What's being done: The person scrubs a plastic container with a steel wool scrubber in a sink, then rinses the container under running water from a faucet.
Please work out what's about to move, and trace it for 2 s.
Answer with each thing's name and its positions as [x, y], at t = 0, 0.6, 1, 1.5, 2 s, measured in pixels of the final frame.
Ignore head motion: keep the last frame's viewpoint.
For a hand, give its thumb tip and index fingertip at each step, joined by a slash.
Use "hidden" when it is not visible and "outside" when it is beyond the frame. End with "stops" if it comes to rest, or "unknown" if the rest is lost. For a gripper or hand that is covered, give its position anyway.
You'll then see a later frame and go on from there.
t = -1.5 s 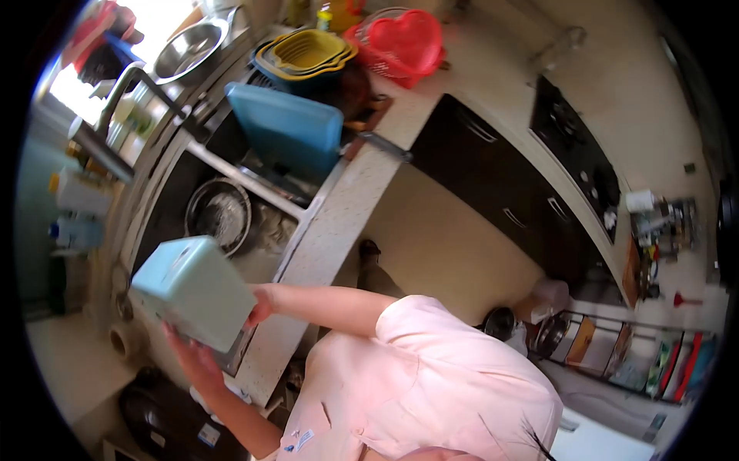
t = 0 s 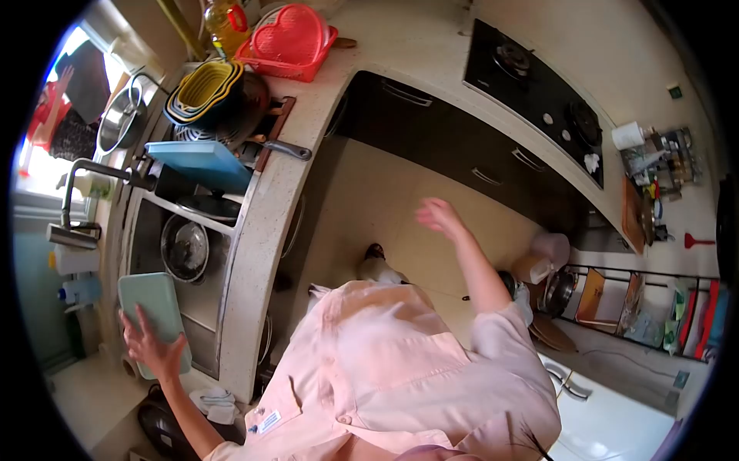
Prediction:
mint green plastic container: [154, 322] [133, 145] [211, 70] [411, 8] outside
left hand: [176, 342]/[136, 306] [135, 184]/[78, 123] [213, 98]/[194, 27] [356, 7]/outside outside
right hand: [424, 203]/[421, 202] [473, 227]/[471, 224] [490, 223]/[489, 215] [467, 42]/[444, 49] [485, 7]/[479, 17]

